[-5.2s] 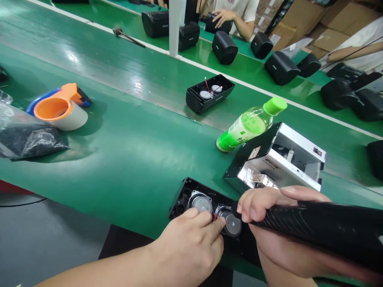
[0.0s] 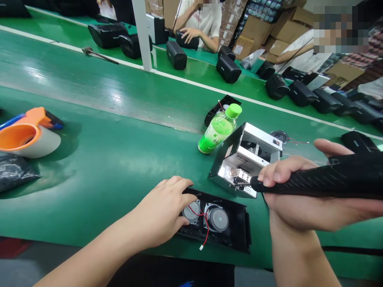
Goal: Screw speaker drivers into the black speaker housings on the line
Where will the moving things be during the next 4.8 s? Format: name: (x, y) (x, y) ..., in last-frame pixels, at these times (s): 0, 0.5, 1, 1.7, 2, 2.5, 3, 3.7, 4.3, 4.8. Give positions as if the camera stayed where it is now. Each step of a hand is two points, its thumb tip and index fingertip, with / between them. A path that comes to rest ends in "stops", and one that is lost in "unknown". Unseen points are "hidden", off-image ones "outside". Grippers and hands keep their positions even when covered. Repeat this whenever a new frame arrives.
black electric screwdriver: (323, 180) (318, 188) (310, 199) (277, 193) (277, 200) (275, 221) (259, 211) (260, 195) (284, 208) (282, 206)

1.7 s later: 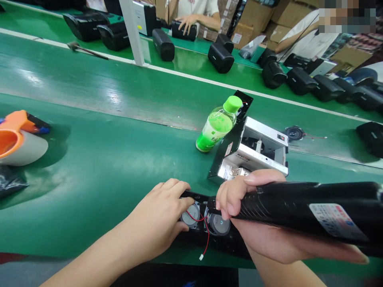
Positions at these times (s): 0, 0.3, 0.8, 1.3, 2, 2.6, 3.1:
black electric screwdriver: (287, 207) (288, 217) (287, 246) (265, 230) (265, 207) (297, 227) (294, 225)

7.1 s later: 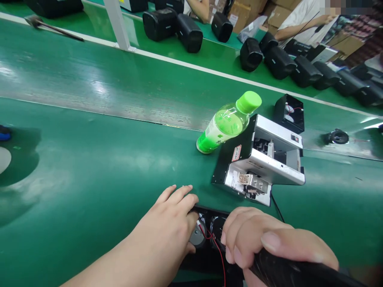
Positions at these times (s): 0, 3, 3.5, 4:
black electric screwdriver: (281, 269) hidden outside outside
left hand: (197, 250)/(196, 220) (194, 243)/(194, 226) (196, 242)/(195, 225) (195, 246)/(194, 227)

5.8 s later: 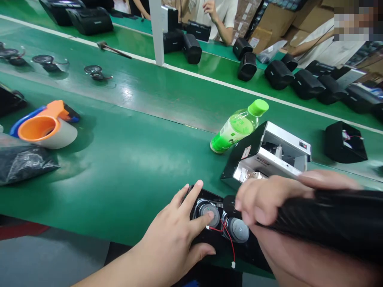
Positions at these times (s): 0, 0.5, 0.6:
black electric screwdriver: (311, 215) (253, 198) (251, 198)
left hand: (208, 248)/(214, 215) (215, 253)/(214, 214) (215, 253)/(214, 214)
right hand: (343, 235)/(316, 186) (338, 231)/(249, 174) (329, 228)/(244, 173)

